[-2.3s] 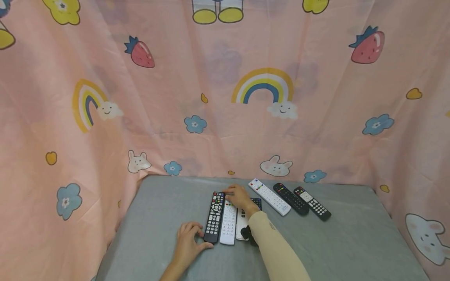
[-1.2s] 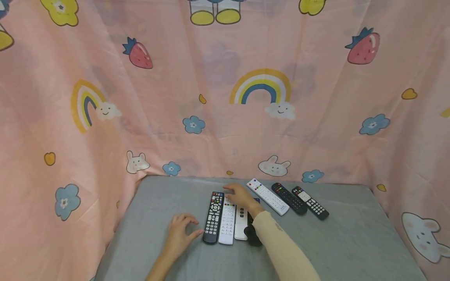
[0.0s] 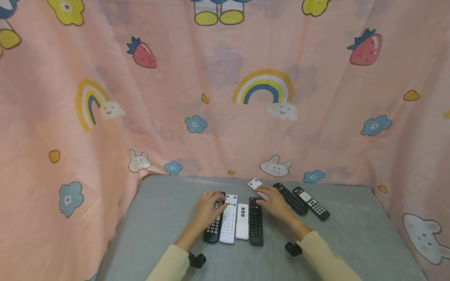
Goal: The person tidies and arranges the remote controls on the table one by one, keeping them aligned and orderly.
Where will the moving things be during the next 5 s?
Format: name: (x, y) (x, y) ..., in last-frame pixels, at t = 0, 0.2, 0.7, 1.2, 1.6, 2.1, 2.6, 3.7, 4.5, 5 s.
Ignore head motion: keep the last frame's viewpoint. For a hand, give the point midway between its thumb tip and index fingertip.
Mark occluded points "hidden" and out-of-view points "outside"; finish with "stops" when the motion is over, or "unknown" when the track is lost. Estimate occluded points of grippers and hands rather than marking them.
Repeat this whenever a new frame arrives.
long white remote: (259, 188) (259, 188) (259, 188) (259, 188) (259, 188) (259, 188) (269, 192) (269, 196) (270, 204) (273, 211)
left hand: (233, 201) (238, 196) (247, 190) (252, 186) (254, 186) (255, 187) (255, 187) (256, 183) (262, 185) (267, 190)
right hand: (263, 194) (274, 194) (292, 198) (293, 203) (294, 207) (292, 207) (291, 206) (290, 213) (287, 226) (288, 234)

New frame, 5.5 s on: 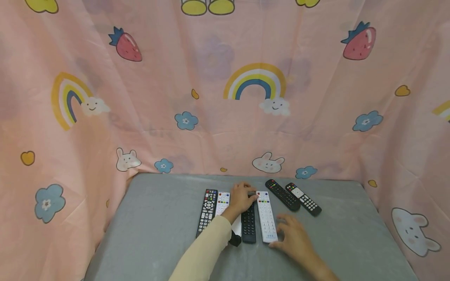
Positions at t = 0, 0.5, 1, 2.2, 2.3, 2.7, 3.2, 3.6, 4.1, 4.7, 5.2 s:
left hand: (263, 192) (263, 195) (263, 195) (263, 196) (262, 196) (264, 190) (271, 184) stops
right hand: (278, 239) (277, 244) (277, 244) (277, 244) (277, 244) (286, 233) (305, 204) (304, 204) stops

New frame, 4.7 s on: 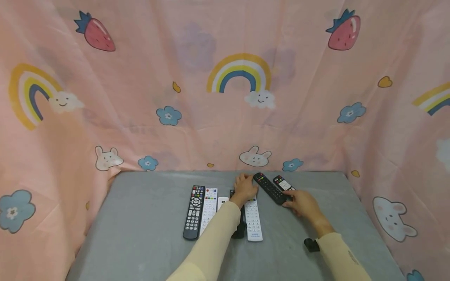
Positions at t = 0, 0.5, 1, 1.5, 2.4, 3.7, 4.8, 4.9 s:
rounded black remote with dark buttons: (271, 189) (271, 189) (271, 192) (271, 203) (270, 214) (268, 220) stops
left hand: (261, 179) (261, 177) (263, 175) (266, 183) (267, 193) (266, 198) (274, 188) (275, 187)
right hand: (288, 198) (288, 197) (286, 205) (285, 217) (282, 231) (280, 238) (303, 210) (305, 207)

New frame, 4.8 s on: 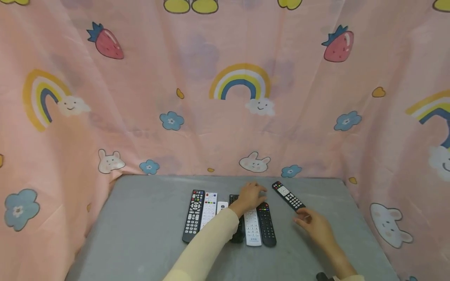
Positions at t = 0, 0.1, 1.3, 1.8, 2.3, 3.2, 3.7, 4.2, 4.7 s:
short black remote with white buttons: (289, 197) (289, 197) (289, 197) (289, 197) (289, 197) (285, 198) (284, 206) (283, 212) (283, 219)
left hand: (272, 193) (273, 192) (278, 187) (279, 188) (279, 185) (274, 185) (275, 192) (278, 195) (279, 201)
right hand: (301, 215) (304, 212) (305, 208) (305, 207) (306, 206) (301, 208) (299, 217) (297, 225) (294, 234)

